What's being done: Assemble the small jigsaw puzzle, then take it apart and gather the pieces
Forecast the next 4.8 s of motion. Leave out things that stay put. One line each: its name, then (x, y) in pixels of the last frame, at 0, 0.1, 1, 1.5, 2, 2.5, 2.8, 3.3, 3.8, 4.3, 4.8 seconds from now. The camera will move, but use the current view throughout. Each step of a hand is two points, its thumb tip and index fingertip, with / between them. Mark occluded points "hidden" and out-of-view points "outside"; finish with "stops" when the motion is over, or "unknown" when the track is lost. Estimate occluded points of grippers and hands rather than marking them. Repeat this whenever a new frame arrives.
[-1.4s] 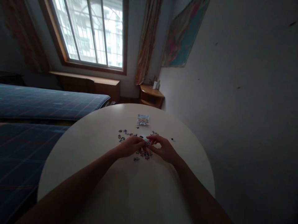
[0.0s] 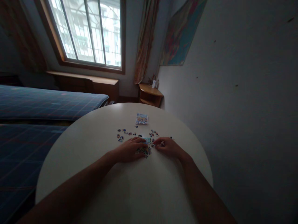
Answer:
right hand: (156, 147)/(153, 145) (156, 148)/(153, 145) (154, 147)/(152, 145) (154, 147)/(152, 145) (156, 146)/(152, 146) (155, 146)/(150, 146) (160, 143)/(157, 142) (166, 143)/(166, 143) (170, 145)/(171, 146) (170, 150)/(169, 147) (171, 152)/(169, 152)

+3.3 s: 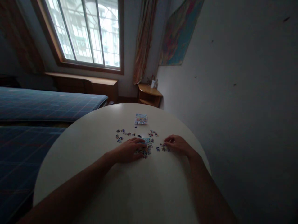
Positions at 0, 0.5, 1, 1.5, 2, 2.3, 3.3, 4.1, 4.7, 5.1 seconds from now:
small multicolored jigsaw piece: hidden (168, 150) (168, 148) (168, 149) (167, 147) (167, 147) (145, 140) (143, 140) (138, 150) (136, 152)
left hand: (144, 157)/(148, 148) (143, 156)/(146, 148) (142, 156)/(146, 147) (142, 155)/(147, 147) (141, 150)/(146, 146) (142, 151)/(146, 146) (144, 141)/(143, 143) (142, 138)/(142, 143) (134, 150)/(131, 153) (134, 156)/(130, 159)
right hand: (165, 143)/(165, 143) (169, 145)/(170, 146) (169, 150)/(168, 147) (170, 152)/(169, 152) (169, 151)/(168, 149) (168, 152)/(167, 149) (146, 140)/(146, 139) (144, 143)/(144, 139) (140, 156)/(141, 153) (138, 162)/(137, 156)

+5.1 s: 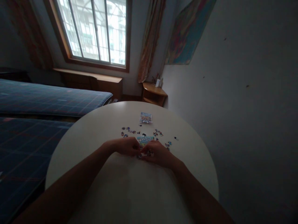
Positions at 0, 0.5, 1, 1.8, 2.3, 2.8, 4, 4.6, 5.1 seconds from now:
left hand: (138, 154)/(135, 157) (141, 153)/(135, 157) (140, 154)/(137, 155) (137, 158)/(141, 137) (137, 159)/(141, 136) (137, 160)/(140, 137) (139, 155)/(141, 135) (123, 131)/(123, 128) (129, 130)/(130, 130)
right hand: (142, 160)/(142, 154) (142, 161)/(143, 156) (144, 150)/(143, 149) (141, 151)/(139, 150) (140, 151)/(137, 150) (140, 153)/(138, 153) (142, 162)/(143, 155) (158, 141)/(157, 138) (164, 139)/(163, 134)

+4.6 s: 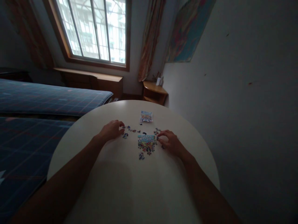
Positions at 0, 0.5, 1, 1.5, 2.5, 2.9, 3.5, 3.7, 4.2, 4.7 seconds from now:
small pale blue jigsaw piece: (130, 129) (130, 129) (129, 129) (135, 127) (152, 140) (156, 142) (155, 147) (154, 149) (155, 155) (156, 156)
left hand: (124, 130)/(124, 127) (129, 129)/(131, 129) (129, 131)/(128, 130) (134, 128)/(135, 128) (148, 148)/(152, 141) (147, 153)/(153, 150) (146, 154)/(152, 150) (146, 154)/(152, 150) (146, 151)/(151, 150) (141, 136)/(144, 135)
right hand: (159, 140)/(158, 137) (165, 138)/(164, 133) (164, 138)/(164, 133) (164, 136)/(163, 132) (155, 142)/(154, 138) (158, 144)/(155, 143) (157, 150)/(155, 151) (157, 151)/(155, 151) (158, 156)/(157, 156) (159, 153)/(157, 152)

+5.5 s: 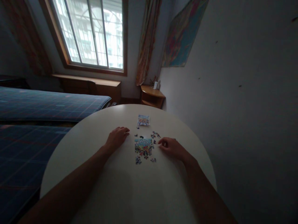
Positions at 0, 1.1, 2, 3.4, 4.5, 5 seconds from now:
small purple patterned jigsaw piece: hidden (128, 134) (129, 135) (135, 135) (140, 153) (139, 157)
left hand: (126, 133)/(128, 132) (125, 132)/(125, 131) (124, 132)/(126, 132) (135, 134)/(135, 135) (137, 146)/(136, 145) (138, 160)/(143, 141)
right hand: (161, 147)/(159, 145) (161, 145)/(160, 144) (161, 145)/(159, 144) (154, 144)/(153, 143) (143, 156)/(141, 156) (142, 165)/(140, 164)

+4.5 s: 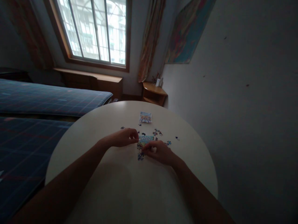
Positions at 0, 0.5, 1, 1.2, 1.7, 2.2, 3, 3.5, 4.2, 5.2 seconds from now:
left hand: (139, 142)/(137, 142) (140, 156)/(145, 138) (140, 157)/(145, 138) (141, 158)/(145, 138) (141, 158)/(145, 138) (141, 158)/(144, 140) (139, 157)/(143, 141) (139, 157)/(143, 142) (139, 157)/(143, 142) (140, 162)/(144, 141)
right hand: (145, 153)/(143, 152) (144, 161)/(141, 160) (144, 160)/(142, 160) (142, 165)/(143, 160) (143, 164)/(143, 164) (144, 164)/(141, 165) (144, 163)/(141, 163) (166, 137)/(164, 137) (166, 137)/(164, 136) (167, 144)/(167, 144)

